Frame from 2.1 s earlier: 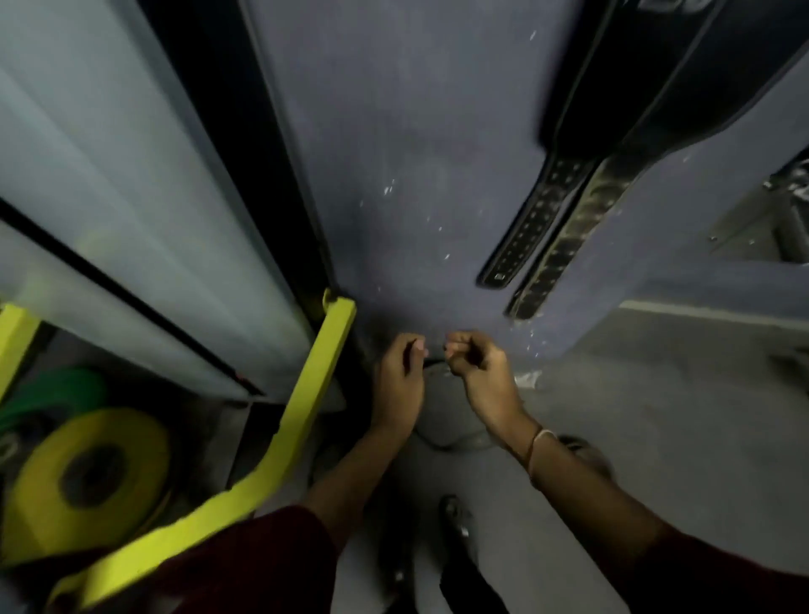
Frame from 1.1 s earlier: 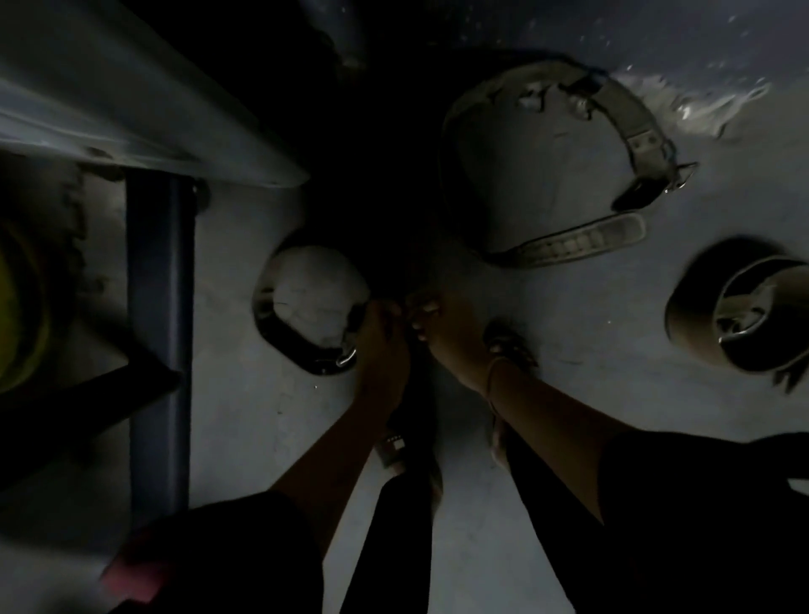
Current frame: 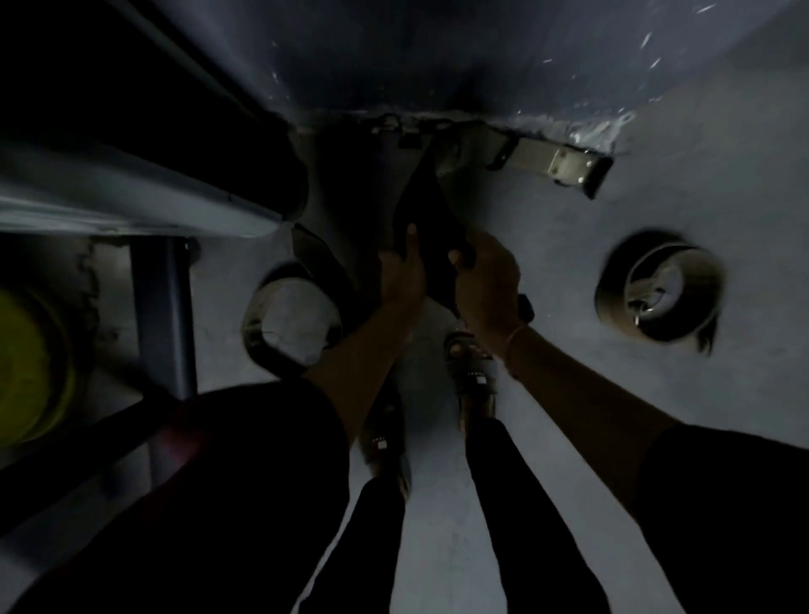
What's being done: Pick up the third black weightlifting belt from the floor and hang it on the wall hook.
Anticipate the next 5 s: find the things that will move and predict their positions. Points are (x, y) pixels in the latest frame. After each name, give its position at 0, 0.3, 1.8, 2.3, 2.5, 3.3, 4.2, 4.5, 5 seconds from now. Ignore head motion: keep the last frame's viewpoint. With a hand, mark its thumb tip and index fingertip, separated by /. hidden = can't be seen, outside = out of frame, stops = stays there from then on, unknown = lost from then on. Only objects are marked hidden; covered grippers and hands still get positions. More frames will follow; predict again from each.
black leather USI weightlifting belt: (434, 234) (503, 262) hidden hidden hidden hidden hidden hidden hidden
left hand: (412, 222)/(400, 242) (449, 139)/(455, 191) unknown
right hand: (460, 251)/(458, 242) (549, 274)/(538, 259) unknown

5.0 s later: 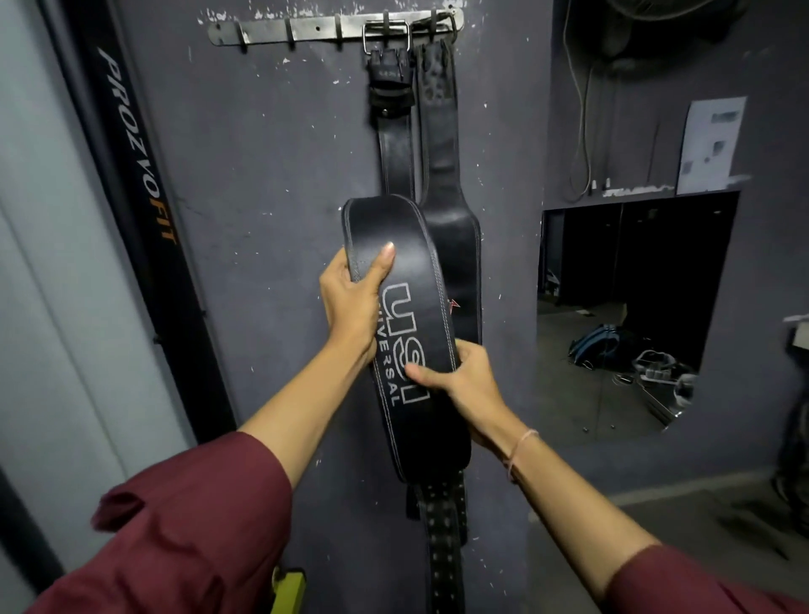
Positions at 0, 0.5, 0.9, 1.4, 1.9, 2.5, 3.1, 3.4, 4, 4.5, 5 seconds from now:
black leather USI weightlifting belt: (407, 335) (405, 337) (426, 374) (449, 390) (475, 438) (440, 486) (447, 503) (435, 519) (445, 506) (447, 504) (413, 495)
left hand: (396, 254)/(387, 253) (386, 246)/(384, 255) (387, 277)/(402, 290) (412, 264)/(409, 300) (415, 280)/(421, 293) (397, 251)/(404, 279) (386, 252)/(394, 287) (400, 279)/(416, 312) (402, 364)/(411, 375) (372, 252)/(391, 273) (387, 263)/(383, 248)
right hand: (409, 374)/(414, 354) (411, 415)/(419, 388) (405, 324)/(417, 273) (434, 341)/(446, 282) (459, 325)/(450, 333) (415, 354)/(414, 329) (426, 335)/(425, 338) (435, 315)/(432, 329) (430, 312)/(435, 333) (424, 343)/(432, 355) (431, 253)/(428, 263)

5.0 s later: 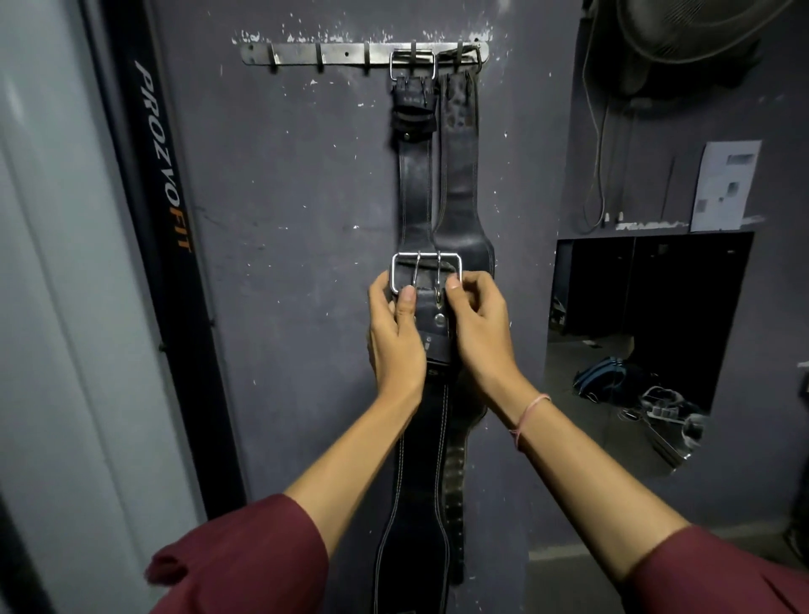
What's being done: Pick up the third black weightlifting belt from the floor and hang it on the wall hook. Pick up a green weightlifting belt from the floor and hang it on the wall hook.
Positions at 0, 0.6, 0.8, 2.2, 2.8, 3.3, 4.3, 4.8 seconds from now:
black leather USI weightlifting belt: (415, 532) (393, 432) (390, 371) (371, 257) (377, 330) stops
left hand: (405, 286)/(401, 271) (340, 225)/(362, 237) (333, 175)/(351, 199) (342, 70)/(349, 74) (351, 201)/(346, 189) (342, 388)/(350, 383) outside outside
right hand: (450, 279)/(446, 290) (416, 228)/(398, 237) (403, 176)/(387, 185) (394, 69)/(391, 81) (378, 215)/(386, 189) (375, 401)/(382, 385) outside outside

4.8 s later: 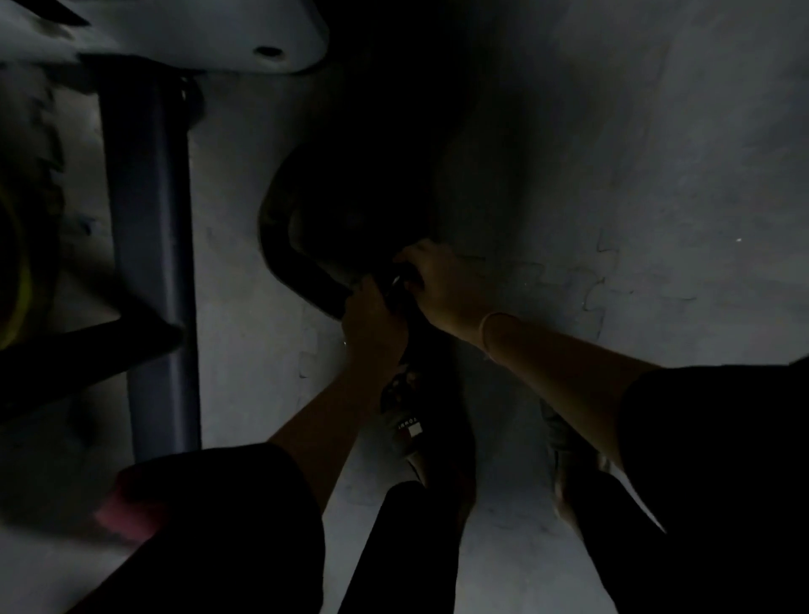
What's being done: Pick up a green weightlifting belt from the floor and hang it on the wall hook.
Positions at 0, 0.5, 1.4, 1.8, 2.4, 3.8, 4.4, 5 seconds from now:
right hand: (410, 281)/(397, 265) (431, 277)/(412, 233) unknown

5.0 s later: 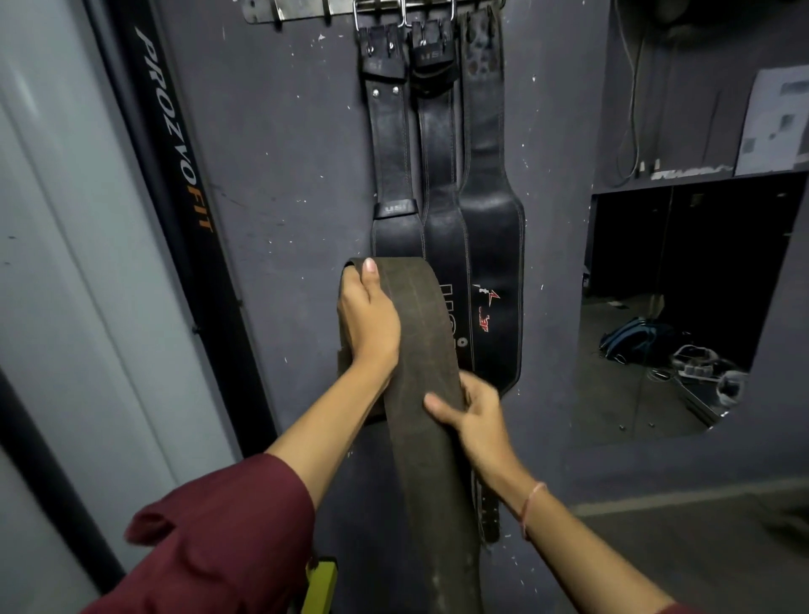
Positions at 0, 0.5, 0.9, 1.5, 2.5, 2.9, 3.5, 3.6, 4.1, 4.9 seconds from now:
olive green weightlifting belt: (423, 399) (425, 364) (430, 367) (449, 426) (436, 450) (434, 436) (429, 447) (430, 452) (436, 446) (435, 392)
left hand: (363, 262)/(378, 284) (372, 245)/(382, 274) (432, 391)/(413, 383) (414, 279)/(418, 290) (399, 327)/(392, 318) (382, 283)/(437, 318) (401, 277)/(406, 296) (399, 278)/(400, 296) (412, 284)/(415, 283) (378, 235)/(403, 250)
right hand: (428, 402)/(427, 385) (421, 301)/(426, 286) (428, 253)/(432, 240) (441, 335)/(447, 312) (421, 358)/(414, 346) (429, 323)/(428, 305) (424, 407)/(426, 375) (427, 458)/(427, 433) (458, 280)/(454, 272) (482, 214)/(436, 232)

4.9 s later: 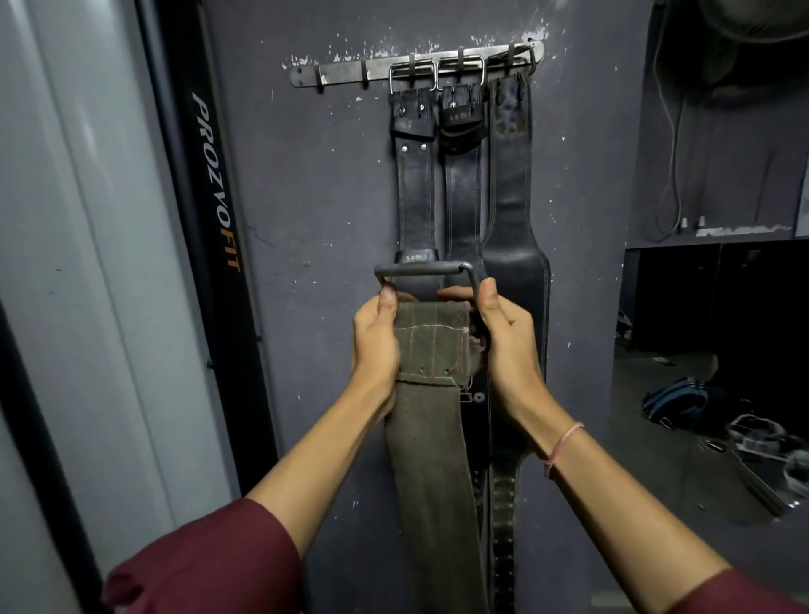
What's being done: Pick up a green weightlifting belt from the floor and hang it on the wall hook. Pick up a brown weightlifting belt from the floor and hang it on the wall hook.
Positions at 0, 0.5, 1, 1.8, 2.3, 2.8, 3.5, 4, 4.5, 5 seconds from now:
olive green weightlifting belt: (432, 462) (407, 442) (394, 410) (353, 292) (358, 219) (378, 221) (368, 278) (368, 278) (368, 278) hidden
right hand: (492, 277)/(444, 291) (431, 305)/(418, 313) (399, 264)/(398, 279) (371, 170)/(361, 178) (385, 58)/(387, 72) (392, 76)/(394, 81) (394, 254)/(400, 236) (503, 473)/(506, 457) outside outside

